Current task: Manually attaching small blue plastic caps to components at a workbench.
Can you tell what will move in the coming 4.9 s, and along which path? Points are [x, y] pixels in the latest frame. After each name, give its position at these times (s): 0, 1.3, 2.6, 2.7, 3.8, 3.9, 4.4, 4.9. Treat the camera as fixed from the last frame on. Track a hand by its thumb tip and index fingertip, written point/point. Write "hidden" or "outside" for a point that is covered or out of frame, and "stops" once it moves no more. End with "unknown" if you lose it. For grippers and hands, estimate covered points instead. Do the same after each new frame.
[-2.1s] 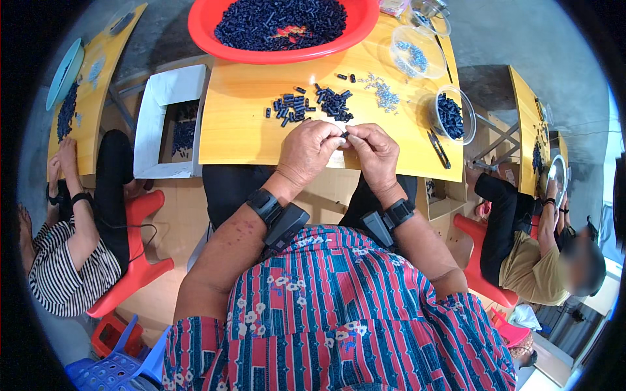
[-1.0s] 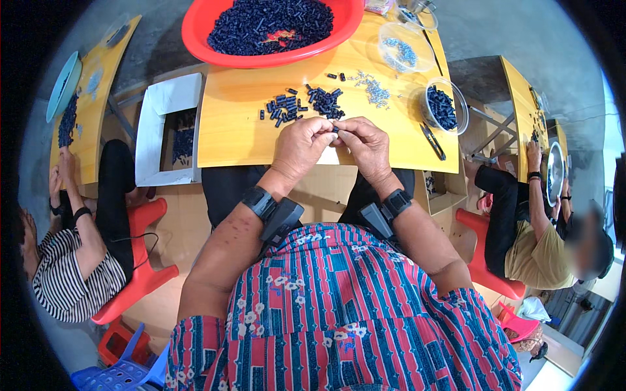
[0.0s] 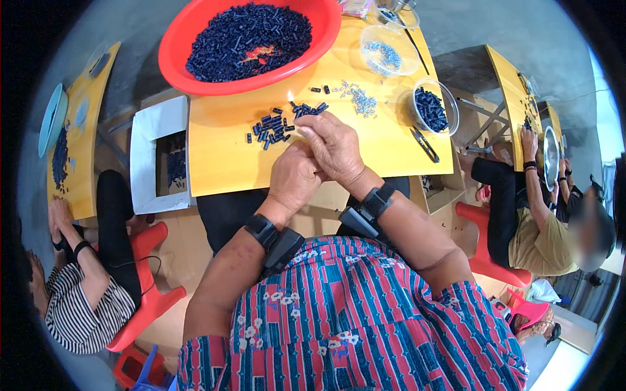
small dark blue plastic component: hidden [335, 161] [409, 107] [409, 107] hidden hidden hidden hidden
left hand: [329, 170]/[326, 163] [331, 167]/[328, 162] [317, 156]/[320, 156] [317, 156]/[320, 156] [323, 164]/[316, 166] stops
right hand: [304, 130]/[301, 123] [343, 118]/[333, 113] [400, 117]/[405, 103] [414, 112]/[420, 98] [332, 135]/[331, 123] [332, 136]/[331, 123] [332, 140]/[330, 132] [329, 143]/[327, 137]

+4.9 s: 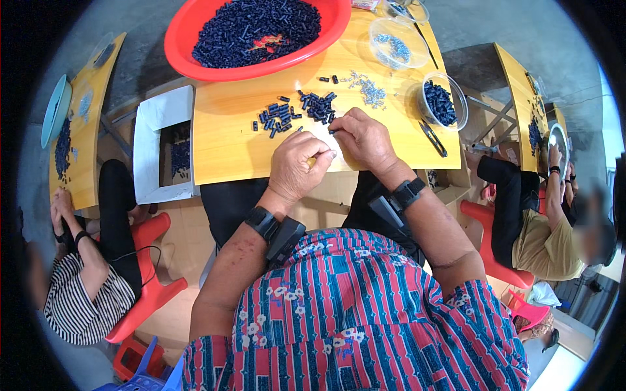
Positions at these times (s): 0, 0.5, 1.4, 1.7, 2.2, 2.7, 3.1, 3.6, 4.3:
small dark blue plastic component: [333, 131] [343, 131] [332, 139] [331, 137] [331, 143] [333, 144] [333, 144] [332, 142] [337, 143]
tiny light blue plastic cap: hidden hidden hidden hidden hidden [385, 107] [382, 108] [364, 120] [336, 140]
left hand: [329, 151]/[324, 154] [325, 144]/[325, 140] [331, 146]/[325, 142] [329, 143]/[324, 139] [332, 148]/[324, 146] stops
right hand: [337, 134]/[334, 128] [345, 134]/[345, 128] [340, 142]/[331, 136] [336, 142]/[330, 134] [336, 146]/[332, 140] [392, 111]/[391, 109] [390, 112]/[386, 111] [392, 125]/[389, 124] [340, 137]/[333, 136]

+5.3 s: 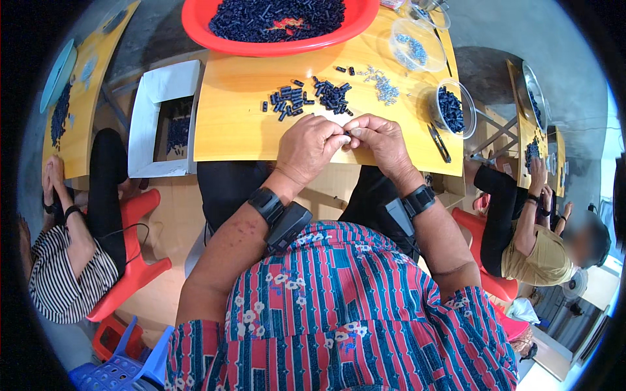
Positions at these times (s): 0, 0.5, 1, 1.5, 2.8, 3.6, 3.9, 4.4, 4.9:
small dark blue plastic component: [347, 134] [348, 134] [346, 134] [343, 130] [344, 132] [345, 132] [344, 130] [342, 127] [340, 124]
left hand: [344, 139]/[338, 137] [345, 140]/[338, 138] [343, 137]/[336, 137] [342, 135]/[335, 132] [341, 138]/[336, 135] [343, 138]/[336, 134] [342, 136]/[337, 132] [340, 132]/[336, 128] [339, 129]/[334, 125]
right hand: [352, 129]/[345, 128] [352, 129]/[344, 127] [349, 135]/[342, 127] [352, 138]/[346, 131] [357, 126]/[353, 120] [341, 149]/[347, 130] [340, 145]/[349, 133] [341, 139]/[344, 135] [339, 139]/[342, 132]

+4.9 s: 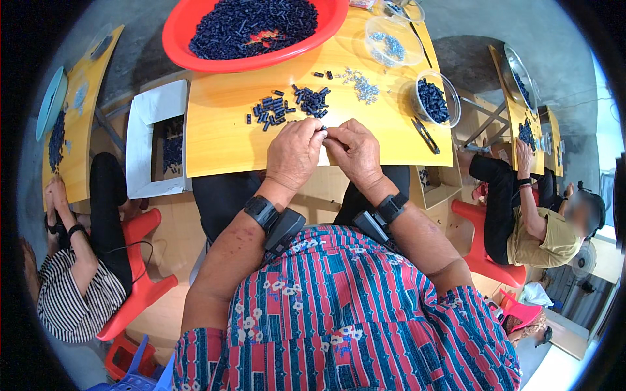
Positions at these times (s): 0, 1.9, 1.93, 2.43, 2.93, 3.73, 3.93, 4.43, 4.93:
right hand: [325, 142]/[327, 136] [338, 136]/[339, 129] [338, 135]/[338, 129] [339, 137]/[340, 129] [337, 133]/[339, 128] [336, 131]/[337, 135] [335, 134]/[336, 132] [336, 137]/[332, 136] [338, 140]/[332, 131]

